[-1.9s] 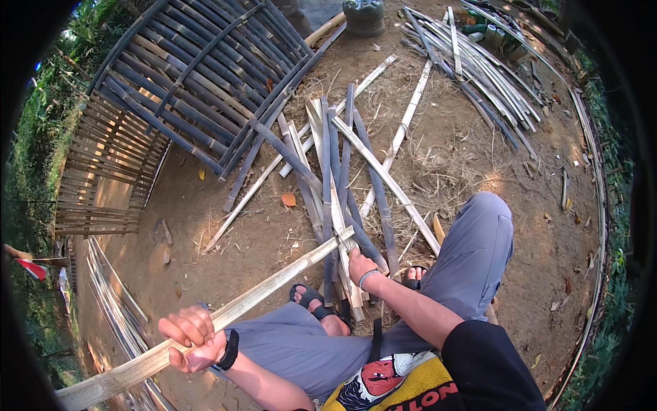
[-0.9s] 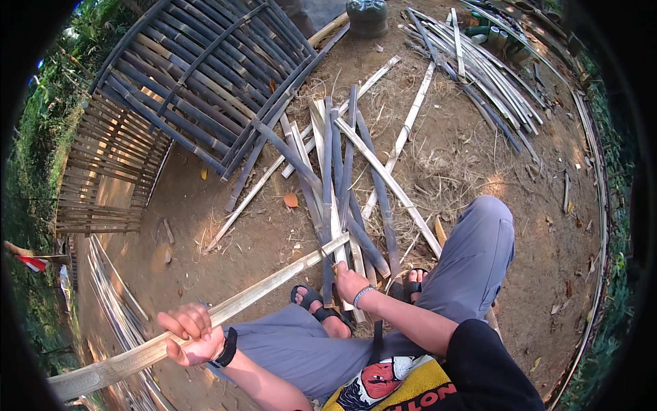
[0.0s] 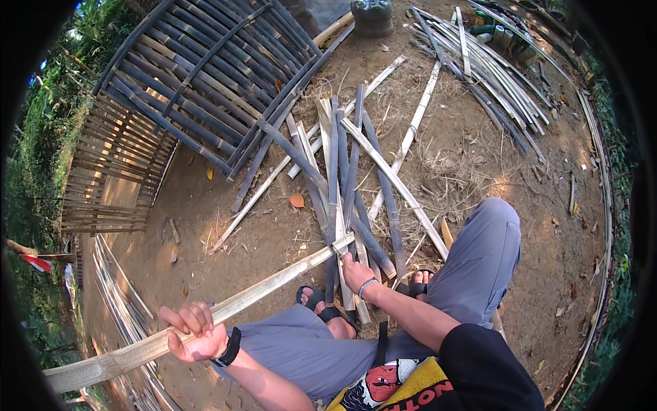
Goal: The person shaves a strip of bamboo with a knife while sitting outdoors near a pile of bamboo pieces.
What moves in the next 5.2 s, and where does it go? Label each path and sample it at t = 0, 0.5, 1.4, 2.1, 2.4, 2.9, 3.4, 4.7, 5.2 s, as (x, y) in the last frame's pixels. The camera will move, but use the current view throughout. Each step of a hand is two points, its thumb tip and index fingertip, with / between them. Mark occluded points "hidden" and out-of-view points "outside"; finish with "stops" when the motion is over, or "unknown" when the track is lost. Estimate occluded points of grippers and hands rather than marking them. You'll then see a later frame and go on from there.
long pale bamboo strip: (234, 304) (234, 302) (232, 303) (232, 305) (232, 304) (227, 311) (227, 305) (276, 281) (273, 283)
knife with yellow handle: (340, 256) (353, 248) (352, 248) (361, 248) (359, 247) (353, 251) (362, 249) (407, 142) (409, 138)
left hand: (167, 330)/(182, 328) (165, 327)/(181, 325) (167, 327)/(180, 326) (170, 326)/(182, 324) (170, 327)/(183, 325) (169, 331)/(182, 328) (170, 325)/(184, 323) (147, 355)/(159, 354) (146, 357)/(158, 354)
right hand: (355, 265)/(358, 260) (362, 260)/(363, 258) (363, 261)/(364, 258) (372, 265)/(374, 263) (367, 267)/(372, 263) (366, 267)/(368, 264) (363, 268)/(369, 262) (410, 182)/(417, 171) (410, 176)/(416, 167)

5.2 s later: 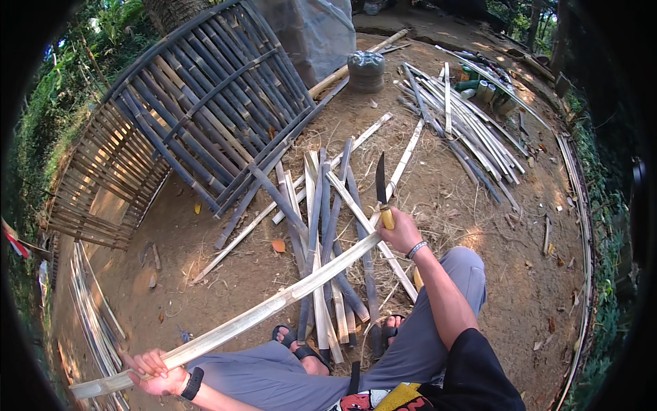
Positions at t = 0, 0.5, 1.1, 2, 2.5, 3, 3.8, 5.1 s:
long pale bamboo strip: (254, 315) (255, 313) (214, 333) (193, 296) (250, 257) (282, 261) (275, 290) (291, 311)
knife with yellow handle: (382, 195) (390, 192) (404, 189) (296, 228) (359, 185) (364, 201) (289, 305) (315, 314)
left hand: (126, 369)/(137, 369) (126, 369)/(139, 370) (136, 361)/(151, 360) (181, 304)/(189, 273) (143, 321)/(156, 270) (167, 294)/(191, 285) (202, 323)/(218, 297) (236, 360)/(235, 322)
right hand: (381, 229)/(387, 221) (387, 223)/(392, 216) (385, 214)/(393, 211) (309, 258)/(312, 239) (362, 218)/(366, 200) (375, 231)/(379, 213) (303, 334)/(308, 316) (328, 348)/(333, 333)

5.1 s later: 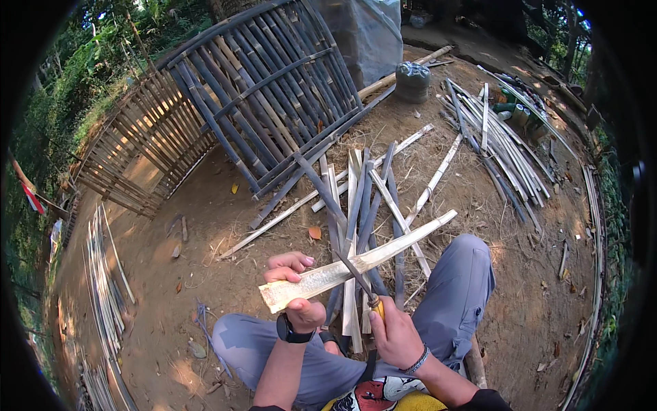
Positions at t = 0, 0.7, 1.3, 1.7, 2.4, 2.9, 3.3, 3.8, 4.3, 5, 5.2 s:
long pale bamboo strip: (357, 265) (368, 276) (374, 272) (366, 265) (356, 252) (348, 251) (337, 255) (343, 256) (349, 254) (351, 251) (354, 250)
knife with yellow handle: (363, 284) (363, 304) (395, 276) (368, 283) (369, 266) (389, 254) (354, 283) (354, 267) (362, 266) (365, 260) (396, 244)
left hand: (296, 307)/(294, 275) (312, 332)/(305, 293) (309, 332)/(302, 296) (279, 305)/(285, 281) (241, 281)/(258, 273) (235, 281)/(252, 265) (225, 274)/(259, 275) (229, 275)/(265, 283) (228, 274)/(263, 284) (224, 268)/(256, 282) (226, 266)/(257, 281)
right hand: (371, 317)/(376, 304) (375, 334)/(383, 327) (389, 313)/(393, 307) (380, 302)/(385, 297) (380, 281)/(385, 281) (389, 268)/(394, 271) (360, 302)/(366, 291) (368, 283)/(374, 279) (369, 284)/(376, 284) (376, 272)/(384, 274) (393, 259)/(399, 264)

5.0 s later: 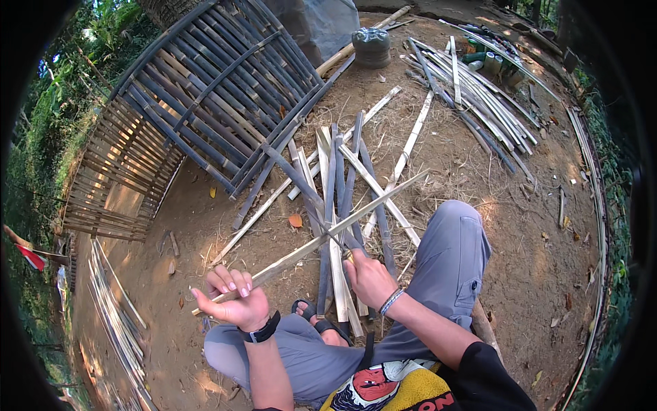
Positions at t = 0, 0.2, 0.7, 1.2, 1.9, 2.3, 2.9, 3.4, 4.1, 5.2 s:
long pale bamboo strip: (313, 245) (317, 242) (310, 242) (363, 210) (436, 290) (438, 287) (438, 284) (434, 285) (439, 286) (439, 299)
knife with yellow handle: (340, 246) (371, 222) (347, 236) (411, 178) (458, 287) (455, 292) (475, 275) (477, 275) (490, 272) (484, 279)
left hand: (190, 288)/(224, 294) (191, 286)/(224, 292) (185, 284)/(216, 291) (173, 270)/(205, 283) (287, 304)/(308, 322) (287, 297)/(307, 316) (286, 287)/(305, 307) (285, 290)/(303, 308) (289, 290)/(307, 309) (251, 342)/(286, 345)
right hand: (353, 257)/(363, 257) (370, 239)/(379, 242) (358, 245)/(367, 247) (426, 207)/(435, 208) (463, 301)/(466, 303) (460, 304)/(463, 303) (471, 289)/(474, 293) (473, 287)/(476, 294) (485, 280)/(487, 286) (478, 295)/(484, 295)

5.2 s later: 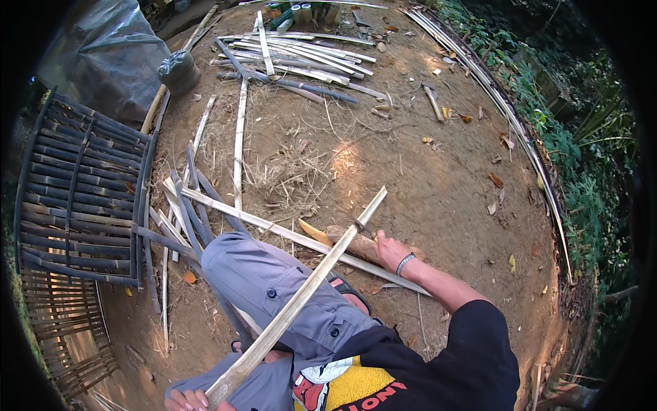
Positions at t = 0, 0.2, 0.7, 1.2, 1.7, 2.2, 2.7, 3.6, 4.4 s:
knife with yellow handle: (368, 231) (354, 240) (360, 237) (349, 247) (371, 220) (361, 236) (344, 254) (373, 218) (367, 227)
left hand: outside outside outside outside outside (135, 410)/(153, 404) (137, 407)/(151, 404) (137, 410)/(157, 409) (133, 406)/(153, 407)
right hand: (370, 250)/(379, 245) (368, 251)/(375, 246) (367, 252)/(374, 246) (366, 253)/(372, 248) (378, 238)/(383, 234) (369, 250)/(376, 244) (361, 267)/(367, 257) (377, 235)/(383, 230) (375, 241)/(381, 237)

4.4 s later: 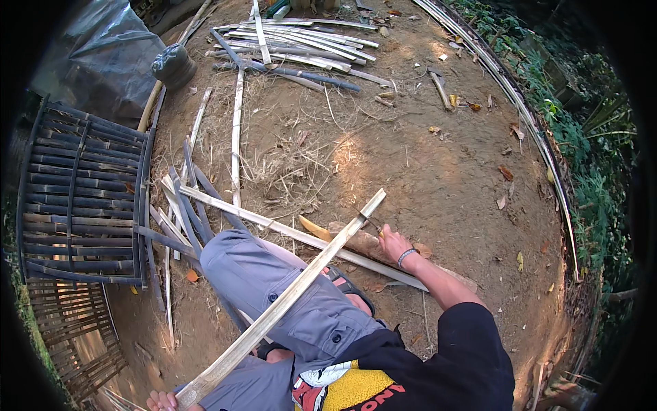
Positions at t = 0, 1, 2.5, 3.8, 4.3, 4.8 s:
long pale bamboo strip: (283, 303) (282, 303) (282, 307) (280, 310) (271, 309) (264, 312)
knife with yellow handle: (373, 223) (365, 232) (386, 202) (393, 203) (352, 241) (338, 256)
left hand: outside outside outside/(147, 407) outside (129, 406)/(145, 399) (126, 407)/(139, 392)
right hand: (380, 237)/(387, 233) (374, 242)/(382, 238) (397, 209)/(401, 208) (404, 217)/(407, 215) (360, 253)/(367, 246) (356, 267)/(365, 261)

